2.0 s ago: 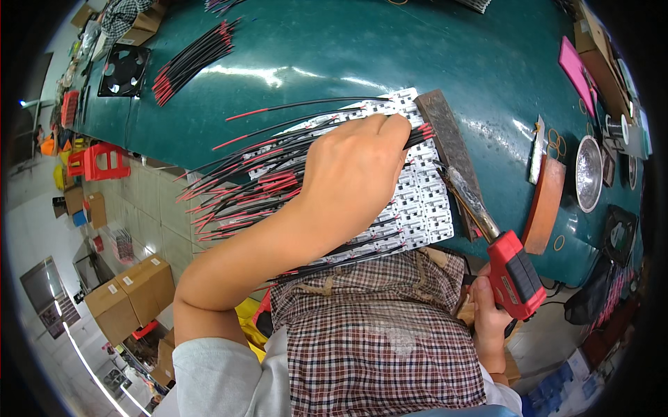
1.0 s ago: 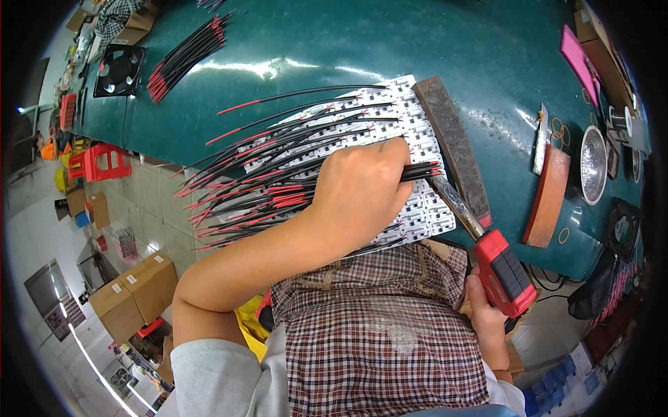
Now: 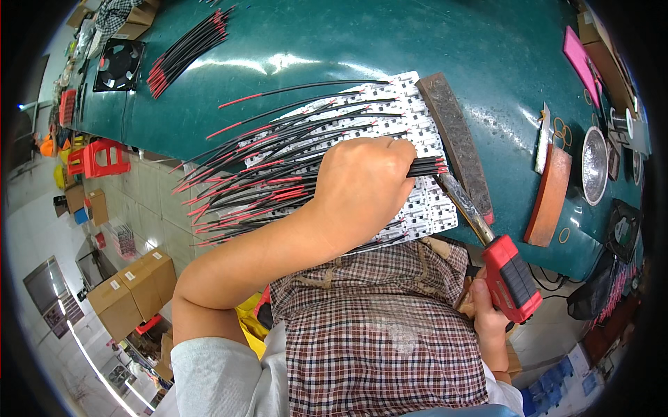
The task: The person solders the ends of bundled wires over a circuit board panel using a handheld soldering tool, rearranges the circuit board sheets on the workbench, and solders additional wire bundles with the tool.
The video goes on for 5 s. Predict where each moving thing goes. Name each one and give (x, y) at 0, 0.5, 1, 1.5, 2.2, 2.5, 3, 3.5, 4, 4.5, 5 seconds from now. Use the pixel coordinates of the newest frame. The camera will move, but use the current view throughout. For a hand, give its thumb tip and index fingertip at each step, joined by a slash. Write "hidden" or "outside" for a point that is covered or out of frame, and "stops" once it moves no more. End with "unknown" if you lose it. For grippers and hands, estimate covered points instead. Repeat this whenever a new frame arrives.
red soldering gun: (501, 256) (506, 256) (508, 265) (500, 267) (496, 263) (495, 265) (498, 267) (501, 267) (502, 277) (491, 275) (488, 271)
bundle of black wires with red tips: (416, 167) (410, 153) (414, 180) (411, 188) (415, 185) (413, 176) (415, 175) (411, 160) (415, 209) (412, 195) (412, 192)
left hand: (407, 174)/(402, 163) (402, 172)/(399, 150) (399, 188)/(404, 171) (404, 195)/(405, 178) (405, 193)/(402, 176) (409, 185)/(403, 173) (411, 184)/(402, 176) (408, 168)/(400, 163) (402, 214)/(413, 196) (408, 205)/(406, 191) (408, 201)/(402, 191)
right hand: (469, 283)/(478, 271) (475, 280)/(484, 268) (478, 288)/(487, 276) (466, 296)/(479, 278) (463, 292)/(473, 275) (463, 295)/(472, 279) (464, 296)/(474, 281) (469, 293)/(477, 282) (467, 304)/(477, 287) (461, 303)/(471, 285) (461, 299)/(468, 283)

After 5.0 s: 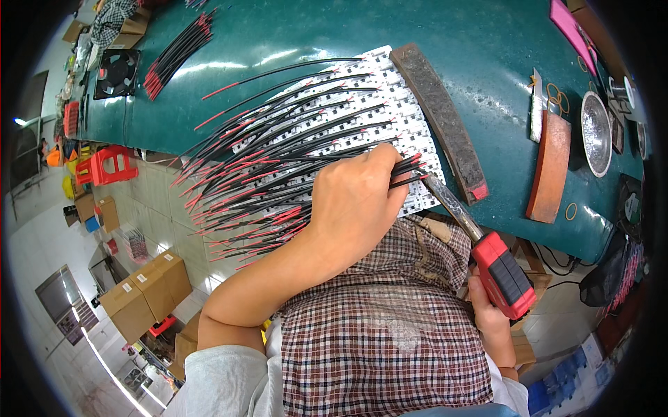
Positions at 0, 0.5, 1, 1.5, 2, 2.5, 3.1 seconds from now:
red soldering gun: (492, 253) (495, 256) (500, 258) (507, 258) (506, 271) (494, 270) (496, 269)
bundle of black wires with red tips: (400, 169) (400, 170) (403, 174) (398, 154) (395, 193) (399, 195) (404, 190)
left hand: (397, 179)/(389, 168) (399, 177)/(396, 162) (400, 179)/(398, 165) (398, 164)/(390, 157) (397, 193)/(397, 182) stops
right hand: (463, 284)/(471, 266) (465, 287)/(474, 267) (467, 287)/(477, 270) (473, 287)/(483, 273) (470, 299)/(480, 282) (465, 298)/(473, 282) (466, 294)/(474, 279)

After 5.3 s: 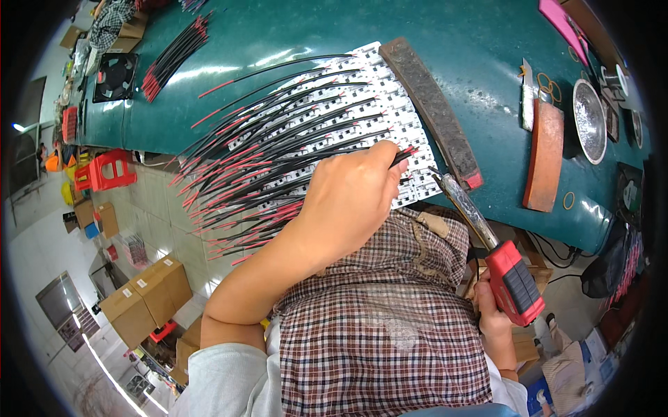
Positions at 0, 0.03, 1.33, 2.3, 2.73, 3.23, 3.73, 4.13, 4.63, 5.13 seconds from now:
red soldering gun: (503, 261) (503, 261) (489, 269) (489, 271) (521, 264) (510, 163) (494, 119) (496, 130) (557, 160) (605, 213)
bundle of black wires with red tips: (398, 158) (398, 156) (403, 194) (408, 190) (412, 189) (268, 209) (284, 201) (223, 198) (202, 176) outside
white circuit panel with attached wires: (334, 138) (334, 138) (334, 138) (334, 138) (334, 138) (332, 133) (325, 129) (302, 114) outside (575, 37)
left hand: (394, 171)/(389, 164) (393, 166)/(388, 160) (400, 199)/(397, 187) (401, 193)/(397, 185) (403, 196)/(397, 186) (376, 212)/(384, 159) (358, 189)/(396, 148) (318, 200)/(339, 138) (209, 112)/outside (519, 94)/(598, 54)
right hand: (472, 292)/(479, 277) (472, 292)/(479, 277) (466, 291)/(472, 278) (468, 291)/(474, 280) (486, 282)/(489, 278) (485, 189)/(514, 171) (472, 151)/(508, 131) (478, 160)/(517, 145) (513, 170)/(546, 170) (572, 200)/(593, 205)

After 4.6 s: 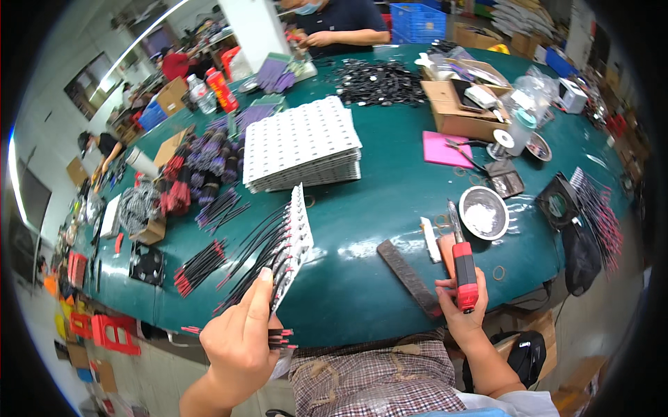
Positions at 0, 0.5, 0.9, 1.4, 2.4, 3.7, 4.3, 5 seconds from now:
red soldering gun: (462, 262) (529, 248) (530, 236) (510, 199) (528, 248) (518, 262) (499, 250) (433, 257)
bundle of black wires with red tips: (273, 338) (295, 281) (398, 217) (412, 177) (334, 174) (238, 195) (210, 312) (319, 348)
white circuit panel with attached wires: (286, 253) (393, 225) (450, 195) (445, 174) (430, 173) stops
bare white circuit panel: (301, 139) (301, 139) (301, 139) (301, 139) (301, 139) (298, 134) (293, 247) (344, 302)
left hand: (266, 316)/(263, 273) (375, 277)/(399, 235) (462, 225)/(482, 192) (457, 194)/(472, 176) (390, 161)/(398, 142) (315, 177)/(299, 133) (272, 294)/(287, 263) (360, 337)/(371, 317)
right hand: (437, 290)/(458, 274) (496, 269)/(516, 255) (505, 258)/(526, 245) (496, 225)/(516, 210) (515, 256)/(532, 249) (506, 265)/(522, 257) (479, 264)/(500, 250) (419, 279)/(434, 257)

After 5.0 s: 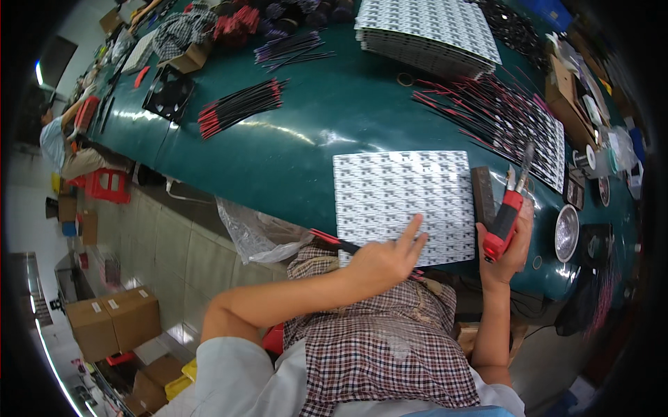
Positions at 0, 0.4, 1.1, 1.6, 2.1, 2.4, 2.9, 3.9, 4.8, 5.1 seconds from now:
red soldering gun: (508, 212) (501, 211) (523, 226) (476, 254) (470, 256) (453, 258) (449, 251) (453, 257) (479, 262) (479, 274)
bundle of black wires with red tips: (349, 247) (368, 252) (330, 229) (332, 170) (341, 188) (346, 190) (351, 189) (356, 184) (345, 157) (348, 196)
bare white circuit panel: (404, 206) (419, 209) (428, 224) (419, 224) stops
left hand: (398, 252)/(420, 236) (429, 264)/(439, 238) (403, 241)/(394, 200) (341, 172)/(339, 169) (350, 187)/(341, 186) (353, 194)/(345, 190) (353, 191)/(347, 190) (352, 190)/(349, 189) (343, 166)/(339, 163) (349, 198)/(344, 191)
right hand: (481, 223)/(513, 212) (491, 228)/(510, 213) (471, 224)/(484, 207) (438, 285)/(448, 266) (436, 289)/(448, 268) (426, 292)/(432, 275) (424, 286)/(430, 273) (426, 288)/(432, 281) (442, 287)/(449, 282) (444, 300)/(451, 294)

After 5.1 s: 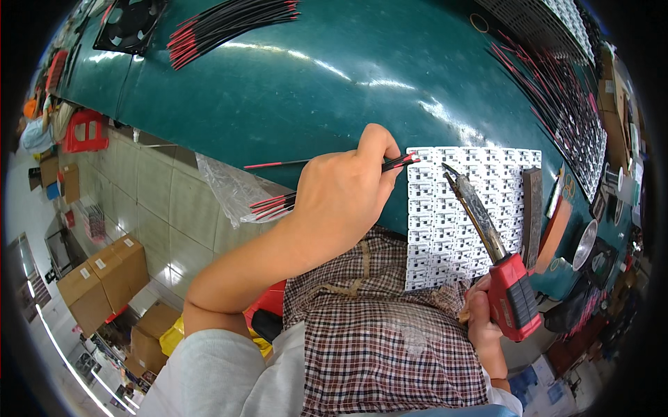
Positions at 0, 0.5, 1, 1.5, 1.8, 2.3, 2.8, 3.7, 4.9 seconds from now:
red soldering gun: (509, 276) (497, 273) (487, 268) (488, 266) (488, 269) (493, 272) (500, 272) (483, 274) (492, 279)
bundle of black wires with red tips: (390, 165) (392, 165) (394, 166) (396, 167) (396, 165) (398, 164) (396, 140) (393, 189) (397, 184)
left hand: (391, 166)/(385, 157) (398, 172)/(384, 167) (401, 172)/(390, 165) (399, 172)/(389, 165) (397, 173)/(388, 162) (396, 172)/(388, 163) (390, 149)/(386, 146) (395, 190)/(390, 186) (397, 189)/(394, 183)
right hand: (469, 296)/(476, 289) (458, 296)/(465, 285) (451, 293)/(459, 277) (450, 293)/(459, 276) (453, 293)/(462, 278) (454, 295)/(462, 282) (461, 296)/(467, 287) (452, 297)/(460, 283) (456, 300)/(464, 289)

